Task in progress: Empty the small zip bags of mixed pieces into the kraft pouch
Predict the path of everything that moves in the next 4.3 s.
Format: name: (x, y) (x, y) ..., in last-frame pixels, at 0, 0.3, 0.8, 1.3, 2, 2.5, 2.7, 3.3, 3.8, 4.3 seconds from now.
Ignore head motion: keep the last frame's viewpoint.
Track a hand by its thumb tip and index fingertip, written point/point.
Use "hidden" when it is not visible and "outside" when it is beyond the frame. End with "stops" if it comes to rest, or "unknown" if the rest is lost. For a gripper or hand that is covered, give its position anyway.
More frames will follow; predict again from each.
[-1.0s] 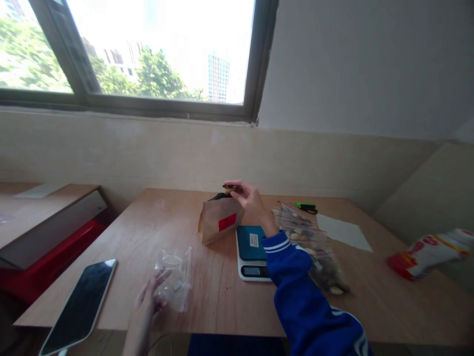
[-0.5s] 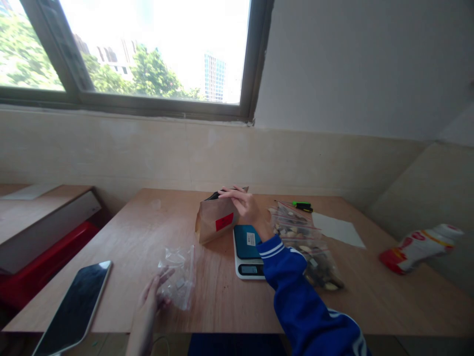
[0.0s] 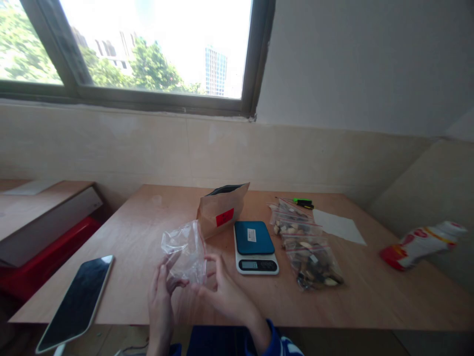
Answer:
clear zip bag of mixed pieces: (315, 264) (315, 264) (315, 264) (319, 262) (337, 255) (254, 312) (256, 305) (251, 293) (248, 289) (254, 290)
left hand: (167, 263)/(172, 252) (179, 268)/(181, 257) (178, 269)/(176, 255) (191, 268)/(191, 256) (196, 257)/(203, 255) (201, 276)/(202, 275) (208, 276)/(204, 286) (223, 275)/(212, 290) (228, 278)/(217, 295) (230, 280)/(228, 294)
right hand: (194, 284)/(203, 258) (200, 284)/(205, 287) (237, 268)/(234, 254) (295, 270)/(306, 262) (329, 262)/(321, 253) (230, 301)/(210, 308) (241, 314)/(216, 296) (221, 304)/(222, 290) (226, 293)/(229, 292) (230, 289)/(233, 294)

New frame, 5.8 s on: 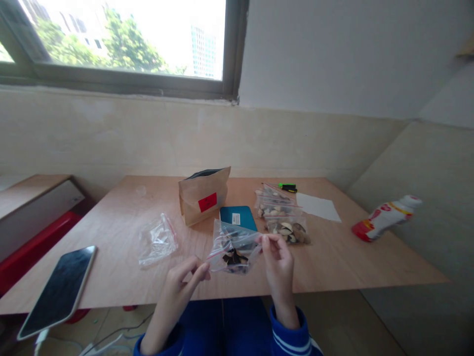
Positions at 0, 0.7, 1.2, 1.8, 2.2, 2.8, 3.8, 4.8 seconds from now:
clear zip bag of mixed pieces: (233, 251) (230, 253) (221, 250) (223, 251) (216, 248) (213, 244) (205, 243) (205, 246)
handful of pale and dark dried pieces: hidden hidden hidden hidden hidden (232, 229) (212, 172) (213, 170)
left hand: (207, 266)/(207, 282) (221, 257)/(220, 246) (214, 251)/(211, 241) (220, 257)/(213, 244) (217, 247)/(210, 239) (204, 242)/(205, 238) (195, 244)/(199, 242) (195, 247)/(199, 244)
right hand: (266, 236)/(262, 242) (252, 237)/(247, 242) (237, 248)/(229, 244) (226, 257)/(222, 239) (223, 257)/(222, 246) (232, 232)/(233, 224) (212, 170)/(207, 167) (205, 164)/(208, 165)

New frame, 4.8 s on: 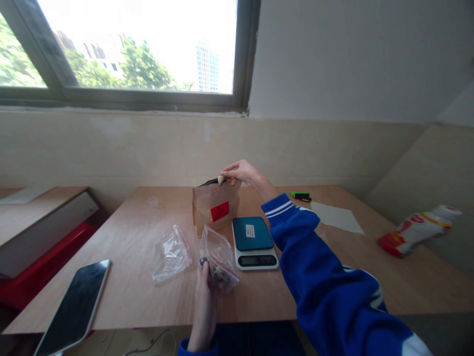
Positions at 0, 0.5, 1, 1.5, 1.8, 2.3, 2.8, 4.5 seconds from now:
left hand: (209, 263)/(212, 258) (211, 262)/(214, 260) (209, 262)/(212, 260) (209, 261)/(213, 260) (210, 261)/(212, 260) (206, 263)/(210, 261) (204, 259)/(208, 256) (209, 255)/(217, 246)
right hand: (218, 175)/(221, 176) (217, 173)/(218, 171) (218, 178)/(216, 176) (218, 184)/(215, 178) (216, 177)/(215, 174) (214, 174)/(212, 171) (217, 183)/(207, 182) (221, 284)/(214, 277)

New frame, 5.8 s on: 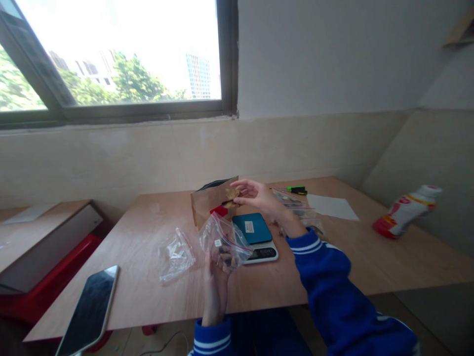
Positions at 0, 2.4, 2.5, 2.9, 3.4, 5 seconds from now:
clear zip bag of mixed pieces: (223, 244) (214, 247) (216, 247) (212, 247) stops
pinch of brown dried pieces: hidden hidden hidden (217, 248) (224, 177) hidden
left hand: (212, 250)/(216, 238) (205, 251)/(203, 237) (206, 250)/(204, 237) (203, 250)/(204, 237) (200, 252)/(197, 241) (201, 252)/(202, 238)

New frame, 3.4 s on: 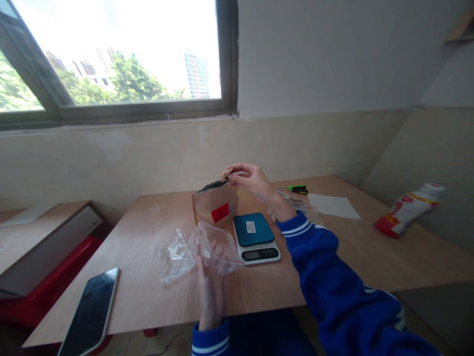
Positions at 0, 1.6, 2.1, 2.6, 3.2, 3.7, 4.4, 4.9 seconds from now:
clear zip bag of mixed pieces: (217, 249) (214, 250) (219, 253) (214, 255) (208, 253) (215, 251) (170, 252) (180, 247)
clear zip bag of mixed pieces: (306, 231) (306, 231) (306, 231) (306, 231) (306, 231) (306, 231) (309, 232) (323, 236)
small tan dried piece: hidden hidden (222, 253) (219, 196) hidden hidden hidden hidden
left hand: (202, 254)/(198, 242) (203, 253)/(204, 238) (206, 251)/(204, 239) (198, 256)/(202, 244) (189, 256)/(187, 244) (204, 256)/(192, 244) (160, 246)/(131, 249) (188, 254)/(186, 244)

